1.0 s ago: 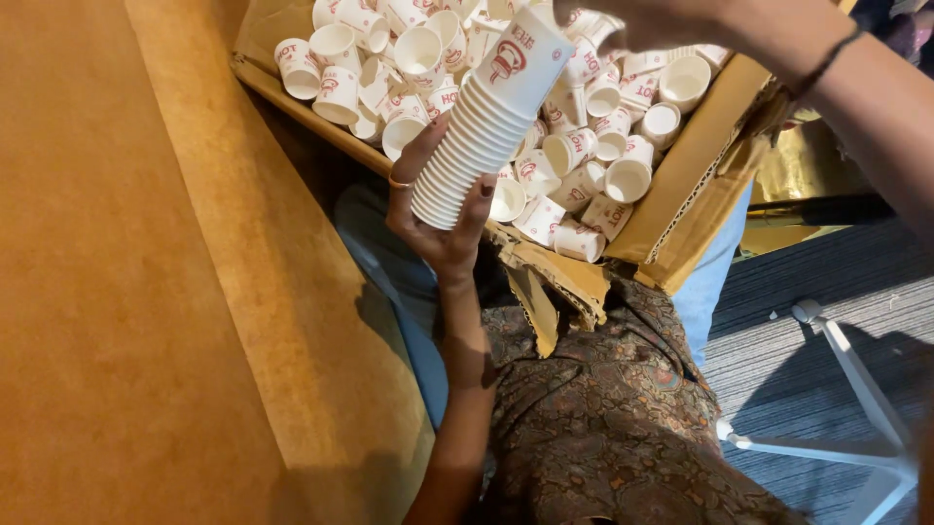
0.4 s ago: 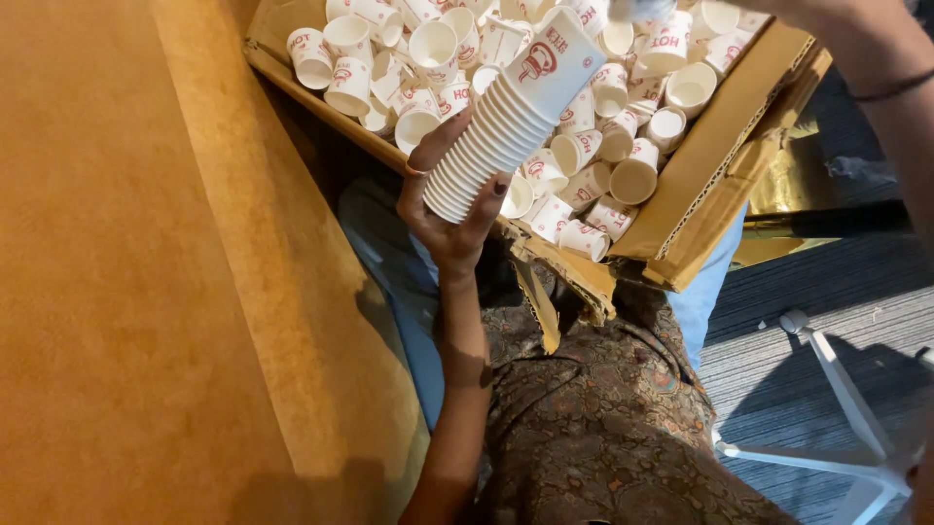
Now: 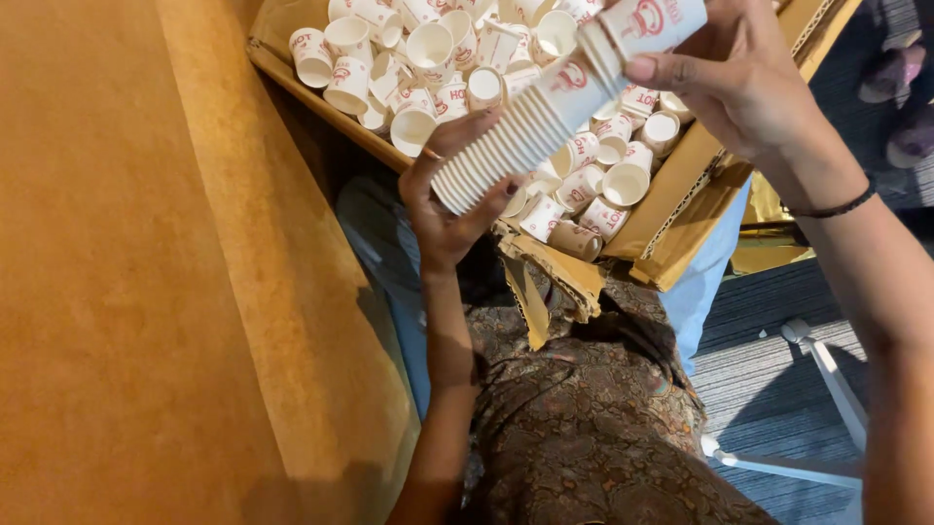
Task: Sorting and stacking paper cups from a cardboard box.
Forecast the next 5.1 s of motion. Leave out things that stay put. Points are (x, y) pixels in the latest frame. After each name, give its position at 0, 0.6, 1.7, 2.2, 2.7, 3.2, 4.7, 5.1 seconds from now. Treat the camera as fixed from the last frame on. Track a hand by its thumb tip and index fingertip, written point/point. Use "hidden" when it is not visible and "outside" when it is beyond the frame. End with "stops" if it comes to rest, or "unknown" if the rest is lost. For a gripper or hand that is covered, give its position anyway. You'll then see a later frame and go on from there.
stack of white paper cups: (533, 124) (490, 128) (562, 183) (558, 220) (551, 190) (635, 149) (597, 254) (594, 278)
clear printed plastic sleeve: hidden hidden hidden hidden hidden (534, 132) (479, 152) (492, 156)
left hand: (505, 178)/(477, 118) (431, 101)/(460, 38) (589, 148)/(603, 138) (501, 14)/outside unknown
right hand: (635, 67)/(624, 19) (518, 222)/(561, 127) (642, 170)/(626, 87) (599, 249)/(522, 185) (582, 223)/(515, 180) (625, 208)/(652, 117) (633, 349)/(623, 228) (624, 411)/(609, 223)

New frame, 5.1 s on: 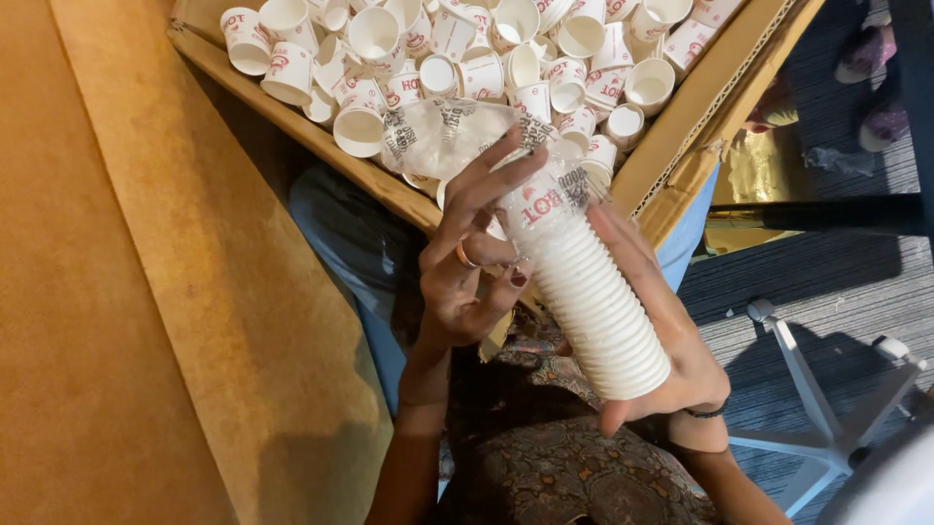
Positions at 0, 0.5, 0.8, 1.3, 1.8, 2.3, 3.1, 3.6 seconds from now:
stack of white paper cups: (587, 284) (607, 235) (573, 227) (527, 235) (496, 219) (496, 225) (602, 252) outside
clear printed plastic sleeve: (485, 149) (563, 156) (563, 227) (523, 233) (510, 238) (510, 244) (602, 252) outside
left hand: (524, 255)/(513, 263) (571, 278)/(571, 261) (605, 330)/(608, 329) (532, 305)/(528, 301) (613, 384)/(581, 369) (553, 312)/(547, 245) (574, 348)/(571, 350) (495, 336)/(499, 311)
right hand: (609, 426)/(605, 226) (624, 266)/(661, 224) (631, 249)/(675, 249) (568, 271)/(592, 219) (564, 248)/(560, 197) (575, 300)/(584, 251) (628, 356)/(615, 220) outside

